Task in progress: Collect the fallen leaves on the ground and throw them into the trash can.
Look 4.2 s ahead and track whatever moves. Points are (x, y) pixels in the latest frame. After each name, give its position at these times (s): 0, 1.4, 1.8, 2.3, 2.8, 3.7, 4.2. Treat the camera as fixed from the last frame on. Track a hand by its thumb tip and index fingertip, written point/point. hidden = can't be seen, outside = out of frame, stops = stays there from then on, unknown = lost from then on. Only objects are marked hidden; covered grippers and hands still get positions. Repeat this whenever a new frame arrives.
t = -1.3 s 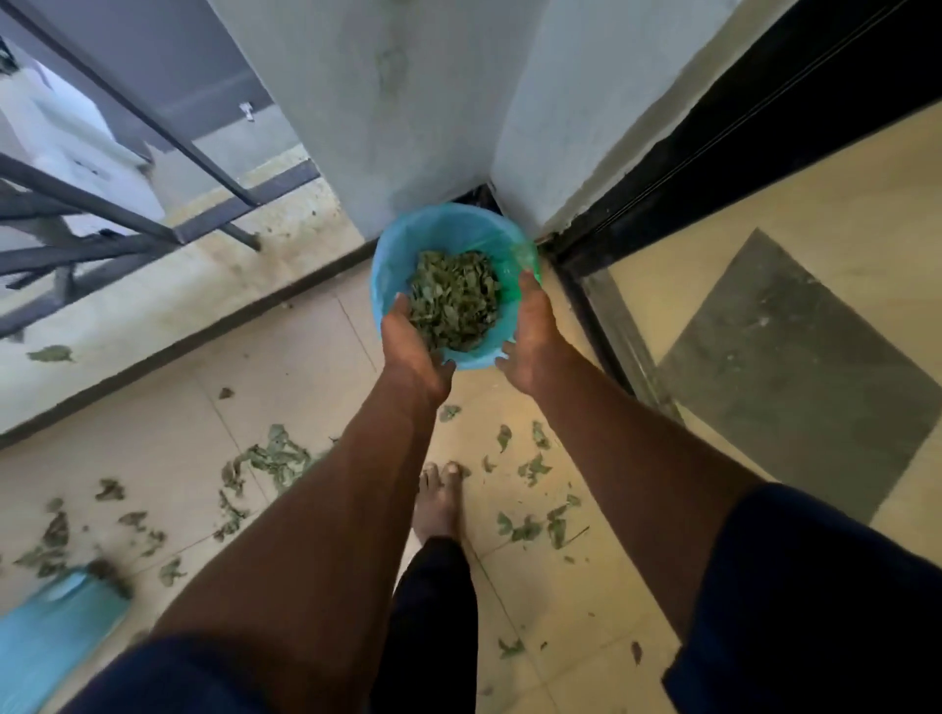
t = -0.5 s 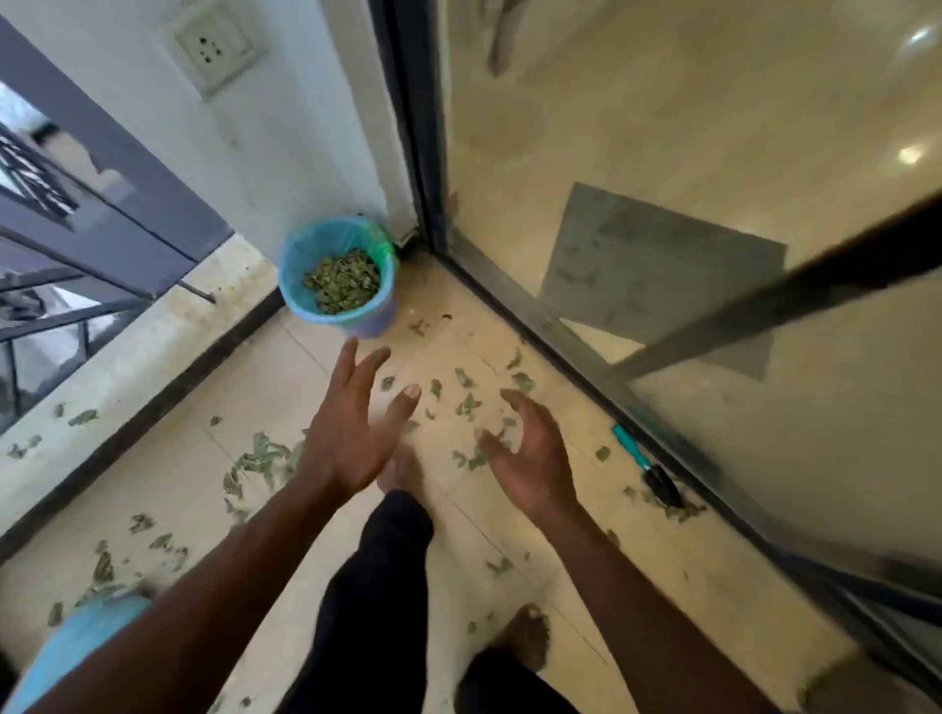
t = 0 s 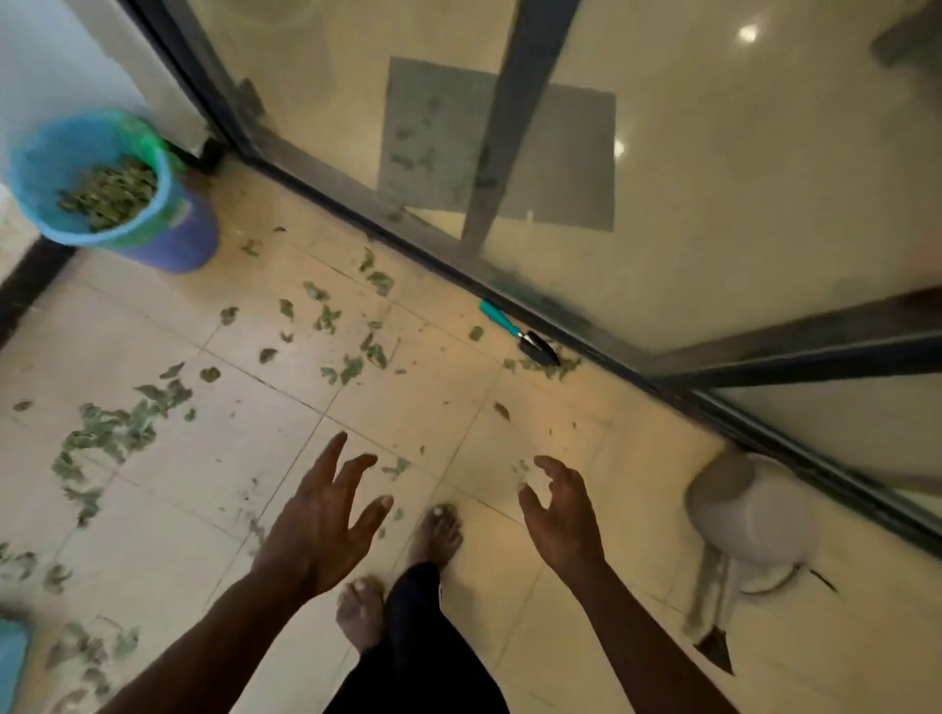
garden trowel with teal handle: (521, 334) (521, 334) (521, 334) (521, 334) (518, 338) (603, 394) (603, 393)
bunch of dried green leaves: (548, 367) (548, 367) (548, 367) (548, 367) (547, 372) (531, 376) (521, 405)
left hand: (390, 494)/(376, 451) (568, 543)/(577, 503) (530, 423)/(525, 385) (516, 391)/(515, 357) (519, 347)/(531, 330) (605, 394)/(615, 387) (567, 387)/(568, 355)
right hand: (521, 484)/(532, 457) (598, 494)/(609, 473) (566, 471)/(587, 442) (521, 434)/(526, 400) (553, 402)/(561, 370) (530, 447)/(529, 411) (531, 441)/(529, 407)

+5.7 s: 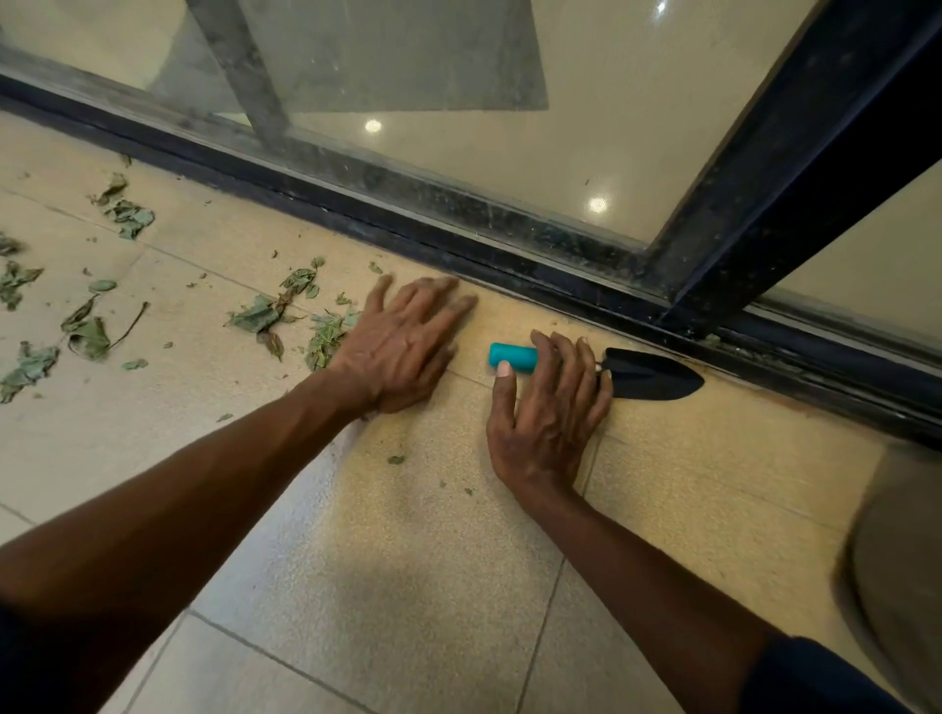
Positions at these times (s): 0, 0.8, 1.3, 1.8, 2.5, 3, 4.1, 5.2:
bunch of dried green leaves: (330, 336) (300, 317) (300, 317) (300, 317) (288, 298) (299, 347) (271, 367) (259, 374)
left hand: (460, 342)/(470, 288) (497, 555)/(488, 453) (204, 479)/(137, 424) (350, 464)/(304, 388) (297, 316)/(250, 262) (246, 326)/(208, 283) (163, 299)/(121, 262) (273, 414)/(241, 319)
right hand: (511, 364)/(542, 336) (523, 361)/(544, 332) (413, 446)/(410, 385) (362, 398)/(370, 349) (342, 331)/(369, 262) (251, 279)/(272, 225) (248, 342)/(290, 298) (251, 330)/(274, 303)

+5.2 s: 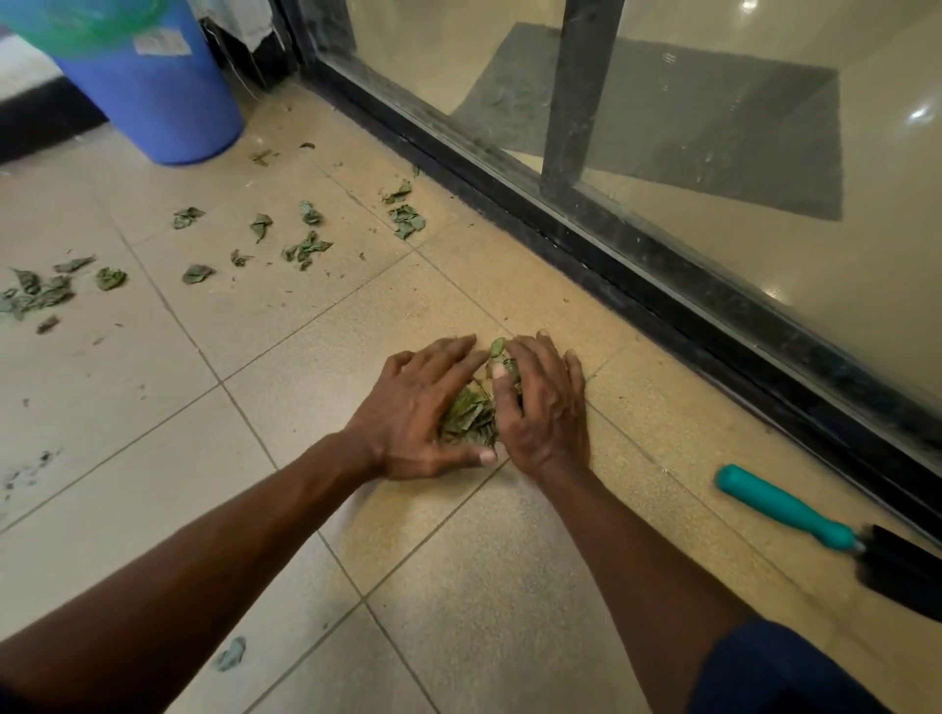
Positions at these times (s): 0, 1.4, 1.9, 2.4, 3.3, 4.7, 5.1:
bunch of dried green leaves: (478, 400) (480, 378) (363, 290) hidden outside hidden hidden
left hand: (495, 451)/(484, 346) (459, 326)/(456, 370) (375, 277)/(374, 318) unknown
right hand: (501, 366)/(511, 339) (558, 355)/(529, 388) (395, 301)/(359, 304) unknown

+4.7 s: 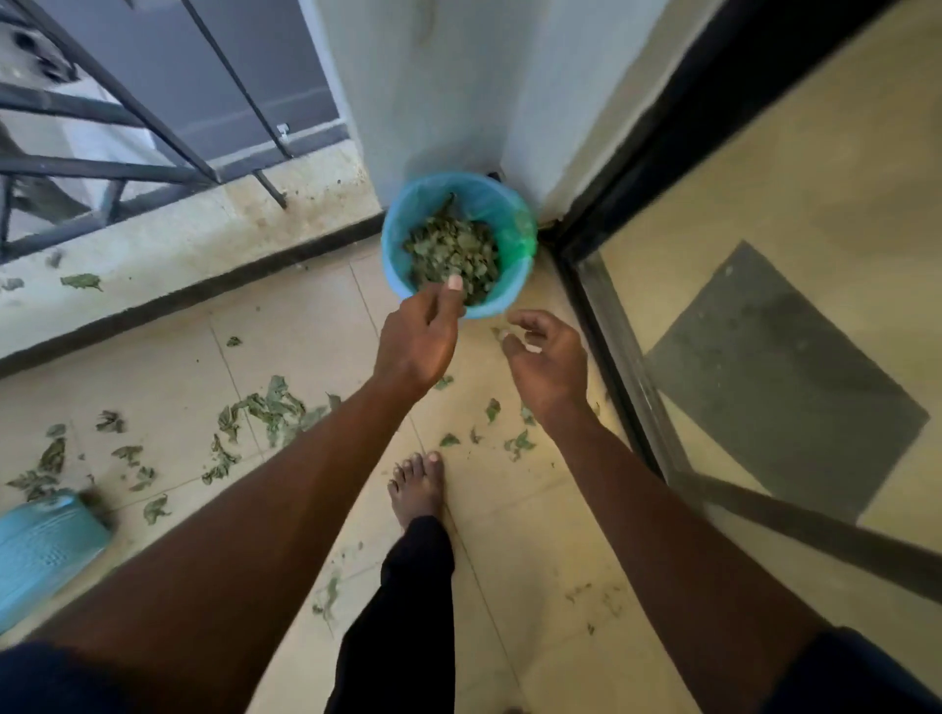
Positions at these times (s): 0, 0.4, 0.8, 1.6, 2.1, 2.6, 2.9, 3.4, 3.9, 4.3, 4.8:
bunch of dried green leaves: hidden (515, 426) (515, 426) (515, 426) (515, 426) (515, 426) (515, 426) (540, 467) (471, 461) (463, 448) (470, 455)
left hand: (459, 274)/(470, 312) (567, 651)/(552, 626) (556, 684)/(550, 662) (551, 531)/(553, 507) (493, 533)/(489, 509) (464, 506)/(453, 477) (452, 498)/(434, 462) (451, 495)/(434, 460) (397, 454)/(356, 427) (445, 449)/(422, 411) (404, 444)/(361, 428)
right hand: (507, 336)/(507, 318) (659, 650)/(669, 624) outside/(636, 666) (543, 547)/(584, 521) (519, 492)/(552, 462) (521, 514)/(563, 481) (538, 452)/(572, 411) (534, 496)/(548, 448) (471, 503)/(498, 439) (465, 485)/(494, 426) (472, 468)/(513, 420)

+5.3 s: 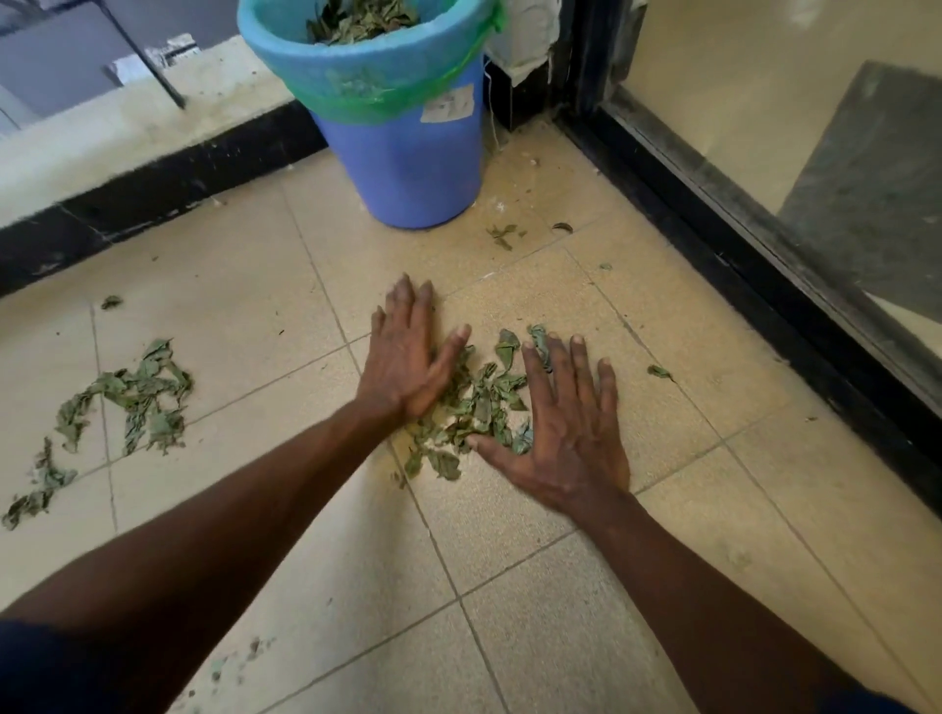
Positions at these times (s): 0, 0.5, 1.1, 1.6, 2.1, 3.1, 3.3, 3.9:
bunch of dried green leaves: (478, 405) (490, 400) (490, 400) (510, 403) (471, 414) (439, 427) (452, 438) (464, 419)
left hand: (466, 325)/(426, 279) (585, 260)/(582, 208) (619, 297)/(624, 245) (497, 418)/(495, 352) (464, 500)/(415, 401) (475, 522)/(402, 402) (478, 505)/(415, 367) (467, 430)/(441, 414)
right hand: (473, 433)/(536, 338) (475, 427)/(537, 340) (520, 384)/(571, 342) (569, 359)/(629, 325) (522, 411)/(565, 346) (443, 455)/(441, 373) (460, 481)/(454, 379) (462, 418)/(487, 414)

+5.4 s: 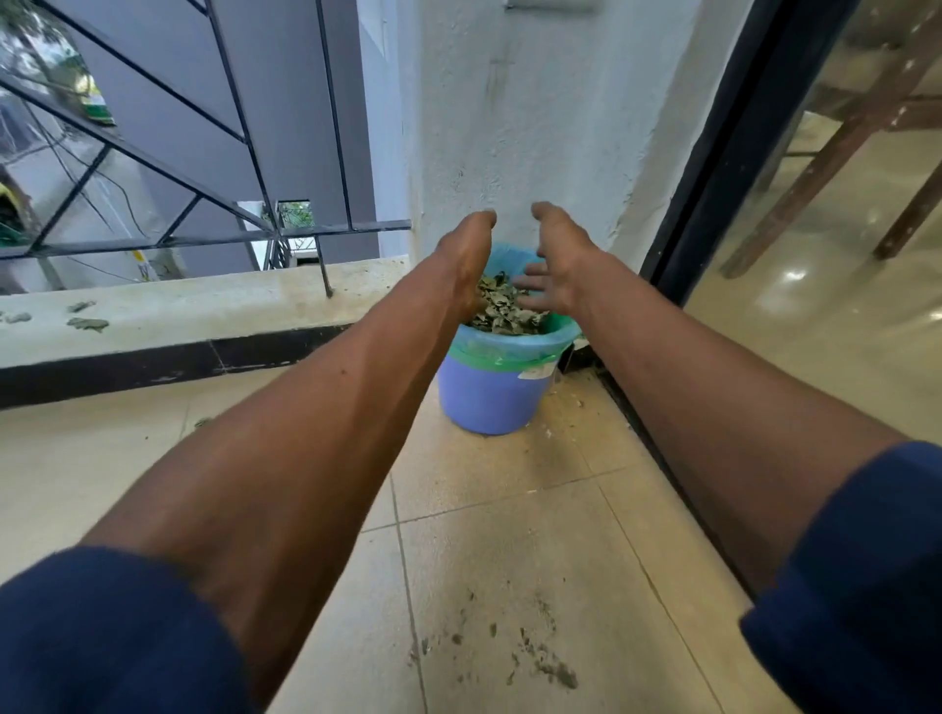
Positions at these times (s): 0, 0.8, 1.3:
left hand: (498, 222)/(476, 251) (365, 674)/(359, 617) outside/(296, 688)
right hand: (528, 213)/(524, 249) (399, 684)/(454, 588) (386, 713)/(475, 641)

